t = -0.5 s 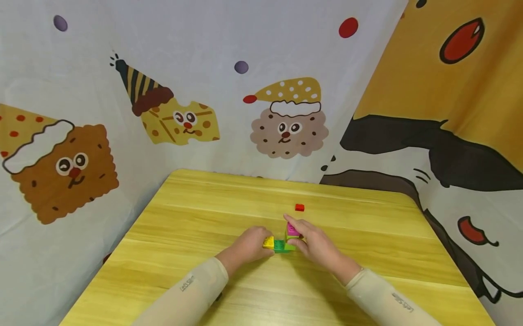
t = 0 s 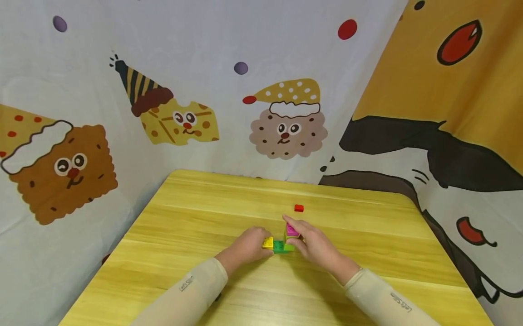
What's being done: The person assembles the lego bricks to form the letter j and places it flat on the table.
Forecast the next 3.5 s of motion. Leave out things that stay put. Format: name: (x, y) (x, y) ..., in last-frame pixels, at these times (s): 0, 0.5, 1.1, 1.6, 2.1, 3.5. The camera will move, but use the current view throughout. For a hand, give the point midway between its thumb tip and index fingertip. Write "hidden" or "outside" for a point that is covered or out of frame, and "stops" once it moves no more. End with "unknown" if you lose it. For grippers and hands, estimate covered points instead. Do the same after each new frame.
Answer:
small red lego brick: (299, 208) (299, 208) (299, 208) (299, 208) (299, 208) (290, 219)
right hand: (286, 230) (286, 231) (288, 230) (288, 223) (291, 227) (293, 221)

